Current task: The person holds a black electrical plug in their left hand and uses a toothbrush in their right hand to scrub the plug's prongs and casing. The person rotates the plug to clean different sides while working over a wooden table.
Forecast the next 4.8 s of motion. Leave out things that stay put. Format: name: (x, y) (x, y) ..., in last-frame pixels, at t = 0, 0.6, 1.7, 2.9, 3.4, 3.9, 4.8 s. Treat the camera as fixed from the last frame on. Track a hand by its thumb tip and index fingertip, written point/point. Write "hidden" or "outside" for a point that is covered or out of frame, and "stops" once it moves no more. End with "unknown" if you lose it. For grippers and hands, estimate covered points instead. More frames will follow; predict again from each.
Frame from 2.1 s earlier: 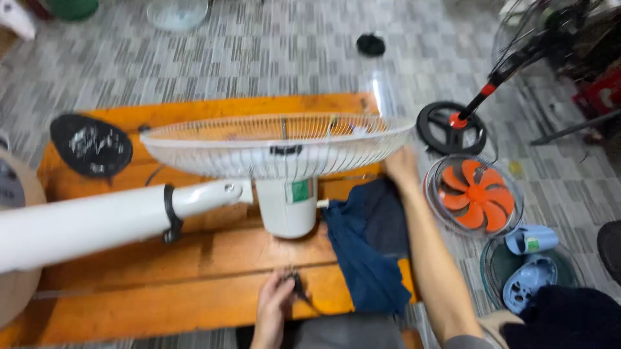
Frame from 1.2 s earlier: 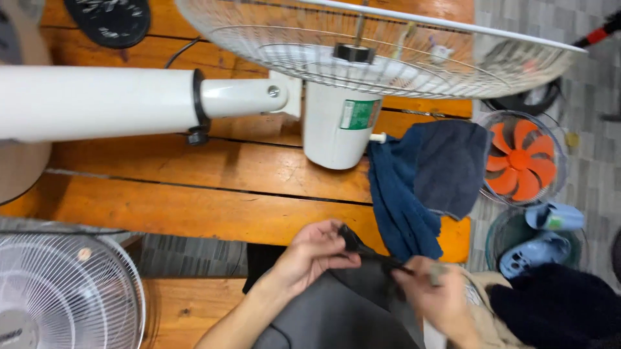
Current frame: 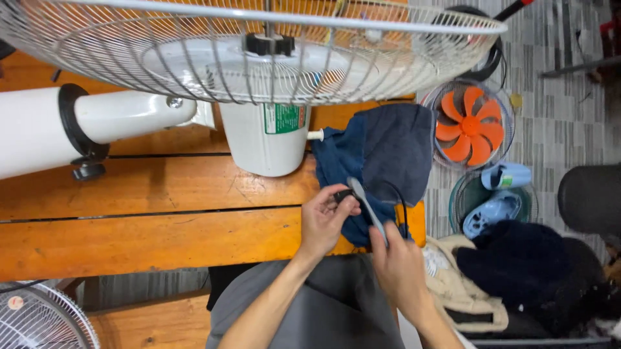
black electrical plug with cord: (343, 197) (340, 197) (339, 194) (336, 189) (336, 193) (333, 190) (326, 183)
gray-blue toothbrush: (372, 213) (374, 219) (382, 222) (374, 203) (368, 211) (380, 212) (369, 201)
left hand: (351, 197)/(349, 189) (348, 196)/(347, 188) (345, 195)/(343, 187) (344, 192)/(343, 183) (343, 195)/(341, 186) (340, 193)/(337, 184) (332, 182)/(333, 181)
right hand: (375, 234)/(385, 246) (374, 239)/(384, 248) (382, 233)/(394, 248) (376, 227)/(389, 237) (368, 229)/(381, 237) (375, 230)/(387, 246) (366, 227)/(375, 238)

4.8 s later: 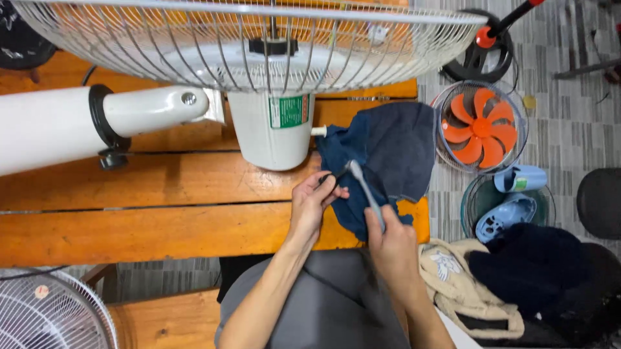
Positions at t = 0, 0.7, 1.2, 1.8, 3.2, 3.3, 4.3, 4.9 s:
gray-blue toothbrush: (370, 197) (397, 246) (361, 192) (365, 200) (384, 229) (383, 246) (363, 196) (361, 205)
left hand: (334, 178)/(335, 177) (332, 178)/(333, 174) (333, 179)/(333, 176) (333, 181)/(333, 177) (338, 190)/(337, 183) stops
right hand: (366, 221)/(375, 233) (398, 261)/(410, 268) (365, 219)/(375, 227) (370, 223)/(381, 237) (393, 246)/(403, 263) (390, 263)/(407, 275) (367, 223)/(376, 227) (366, 224)/(376, 238)

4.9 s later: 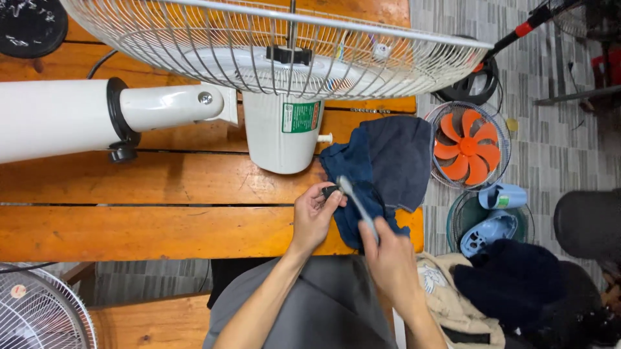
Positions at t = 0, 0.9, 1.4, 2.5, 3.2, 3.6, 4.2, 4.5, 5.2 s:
black electrical plug with cord: (332, 191) (332, 225) (333, 247) (338, 204) (334, 209) (328, 207) (328, 206) (334, 210) (306, 239)
gray-blue toothbrush: (361, 209) (417, 230) (385, 223) (359, 218) (360, 233) (351, 215) (354, 217) (400, 239) (368, 230)
left hand: (339, 193)/(338, 188) (358, 244)/(359, 234) (345, 259)/(340, 261) (341, 204)/(340, 202) (337, 205)/(336, 201) (332, 205)/(330, 202) (331, 209)/(330, 205) (337, 209)/(336, 205) (312, 239)/(310, 231)
right hand: (365, 228)/(374, 242) (402, 251)/(407, 260) (397, 248)/(391, 240) (364, 244)/(363, 255) (364, 249)/(365, 263) (359, 242)/(358, 254) (366, 247)/(368, 263) (417, 255)/(421, 275) (367, 227)/(388, 231)

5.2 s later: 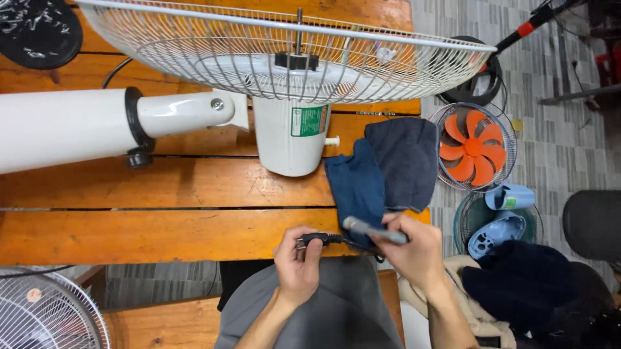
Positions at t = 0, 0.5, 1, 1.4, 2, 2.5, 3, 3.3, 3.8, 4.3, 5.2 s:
black electrical plug with cord: (314, 239) (355, 223) (353, 218) (348, 217) (338, 209) stops
gray-blue toothbrush: (375, 231) (384, 214) (392, 238) (375, 228) (361, 227) (365, 239) (353, 241) (361, 241) (365, 239) (361, 242) (357, 232)
left hand: (320, 239)/(318, 231) (364, 217)/(363, 219) (358, 218)/(356, 214) (350, 214)/(350, 213) (343, 205)/(346, 209) (344, 203)/(345, 209) (341, 205)/(343, 210) (341, 207)/(342, 210) (343, 208)/(344, 210) (344, 210)/(344, 212) (342, 203)/(341, 211)
right hand: (373, 227)/(395, 231) (405, 217)/(410, 232) (412, 267)/(406, 279) (372, 259)/(372, 272) (362, 256)/(363, 267) (369, 261)/(370, 274) (355, 259)/(356, 272) (362, 260)/(361, 271) (365, 261)/(366, 275) (362, 259)/(361, 271) (356, 258)/(357, 272)

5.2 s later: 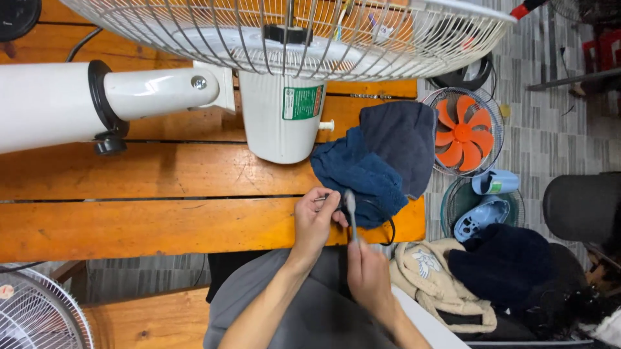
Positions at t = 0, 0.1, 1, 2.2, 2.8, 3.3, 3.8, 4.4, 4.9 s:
black electrical plug with cord: (335, 201) (334, 200) (336, 200) (338, 204) (341, 203) (339, 202) (339, 203) (339, 202) (347, 220)
gray-blue toothbrush: (352, 221) (350, 219) (361, 213) (363, 235) (365, 237) (366, 238) (363, 220) (359, 229) (414, 238)
left hand: (337, 192)/(337, 200) (337, 192)/(336, 199) (339, 193)/(338, 201) (342, 196)/(340, 202) (345, 197)/(343, 200) (343, 195)/(342, 201) (343, 197)/(343, 201) (341, 198)/(341, 200) (354, 218)/(351, 212)
right hand: (351, 248)/(352, 261) (353, 245)/(352, 257) (357, 246)/(357, 259) (360, 252)/(354, 269) (369, 259)/(373, 267) (371, 259)/(371, 265) (371, 254)/(374, 272) (364, 257)/(362, 271) (395, 263)/(386, 289)

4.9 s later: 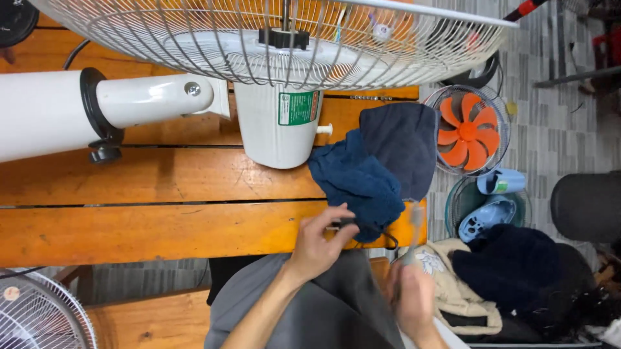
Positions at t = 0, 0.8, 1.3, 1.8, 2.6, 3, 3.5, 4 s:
black electrical plug with cord: (343, 223) (310, 242) (295, 247) (307, 223) (331, 207) (326, 201) (316, 202) (321, 204)
gray-blue toothbrush: (412, 240) (398, 310) (357, 294) (365, 236) (346, 215) (343, 232) (355, 231) (358, 216)
left hand: (350, 221)/(347, 215) (295, 243)/(305, 226) (272, 222)/(299, 235) (311, 238)/(317, 201) (326, 216)/(336, 193) (319, 212)/(329, 189) (309, 213)/(325, 198) (309, 213)/(314, 202)
right hand: (392, 266)/(383, 292) (354, 270)/(365, 301) (314, 282)/(336, 300) (342, 247)/(354, 259) (357, 236)/(369, 251) (349, 242)/(363, 253) (370, 236)/(391, 245) (369, 218)/(391, 228)

